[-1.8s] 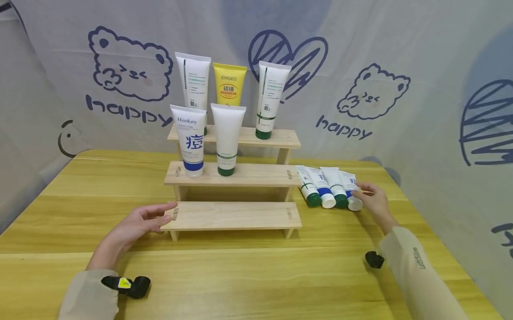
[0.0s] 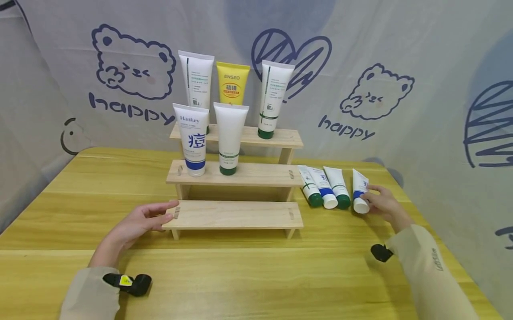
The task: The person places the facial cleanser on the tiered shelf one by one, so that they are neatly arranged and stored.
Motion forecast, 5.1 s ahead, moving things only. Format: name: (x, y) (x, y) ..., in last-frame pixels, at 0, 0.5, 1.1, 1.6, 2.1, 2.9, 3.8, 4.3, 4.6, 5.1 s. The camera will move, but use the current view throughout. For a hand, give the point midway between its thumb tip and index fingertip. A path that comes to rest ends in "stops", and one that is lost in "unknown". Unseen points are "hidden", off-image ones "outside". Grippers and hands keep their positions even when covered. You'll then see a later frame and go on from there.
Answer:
white Hankey cleanser tube with blue band: (360, 190) (370, 183) (369, 177) (358, 172) (349, 165) (327, 152) (293, 141) (277, 140) (271, 142) (270, 142)
right hand: (356, 189) (359, 181) (356, 174) (350, 170) (339, 166) (319, 155) (285, 148) (269, 148) (264, 152) (263, 156)

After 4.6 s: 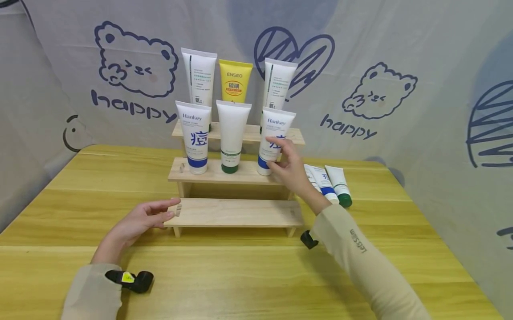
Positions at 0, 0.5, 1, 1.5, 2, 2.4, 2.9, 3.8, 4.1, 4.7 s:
right hand: (266, 150) (264, 154) (273, 162) (283, 168) (298, 174) (314, 179) (330, 184) (339, 181) (338, 180) (334, 181)

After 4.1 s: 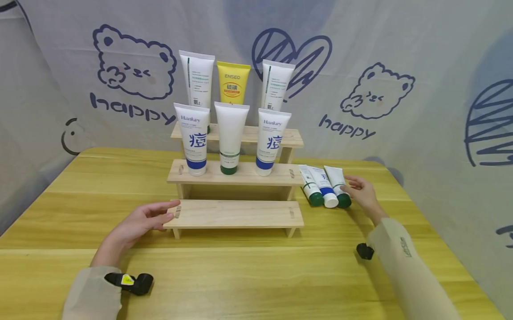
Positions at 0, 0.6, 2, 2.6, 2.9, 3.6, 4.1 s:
white cleanser tube with green cap: (337, 186) (337, 186) (345, 183) (353, 183) (356, 185) (346, 185) (339, 189)

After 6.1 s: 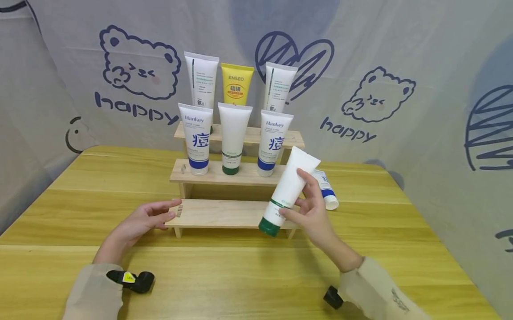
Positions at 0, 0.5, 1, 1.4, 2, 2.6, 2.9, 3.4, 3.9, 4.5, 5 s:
white cleanser tube with green cap: (289, 191) (265, 186) (246, 181) (231, 179) (208, 173) (196, 182) (192, 185) stops
right hand: (286, 188) (263, 183) (243, 180) (227, 179) (204, 175) (194, 186) (191, 190) (195, 195) (215, 197) (236, 203) (258, 204)

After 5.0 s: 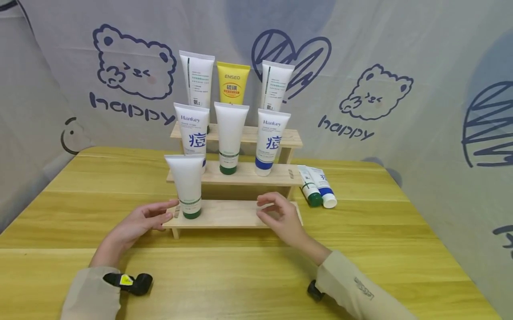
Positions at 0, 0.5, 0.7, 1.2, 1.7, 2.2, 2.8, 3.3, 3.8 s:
right hand: (256, 204) (278, 207) (290, 208) (316, 198) (329, 189) (327, 183) (320, 182) stops

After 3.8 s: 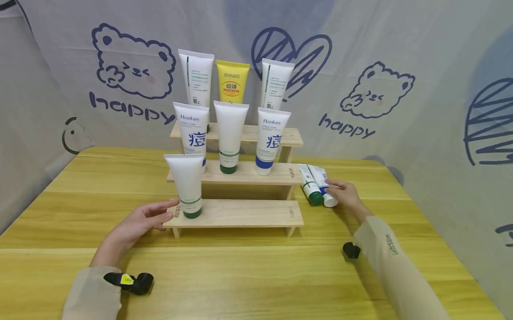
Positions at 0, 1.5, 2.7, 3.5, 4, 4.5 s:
white Hankey cleanser tube with blue band: (324, 186) (336, 180) (342, 178) (327, 176) (310, 180) (290, 182)
right hand: (321, 183) (336, 181) (338, 174) (324, 176) (306, 179) (286, 182)

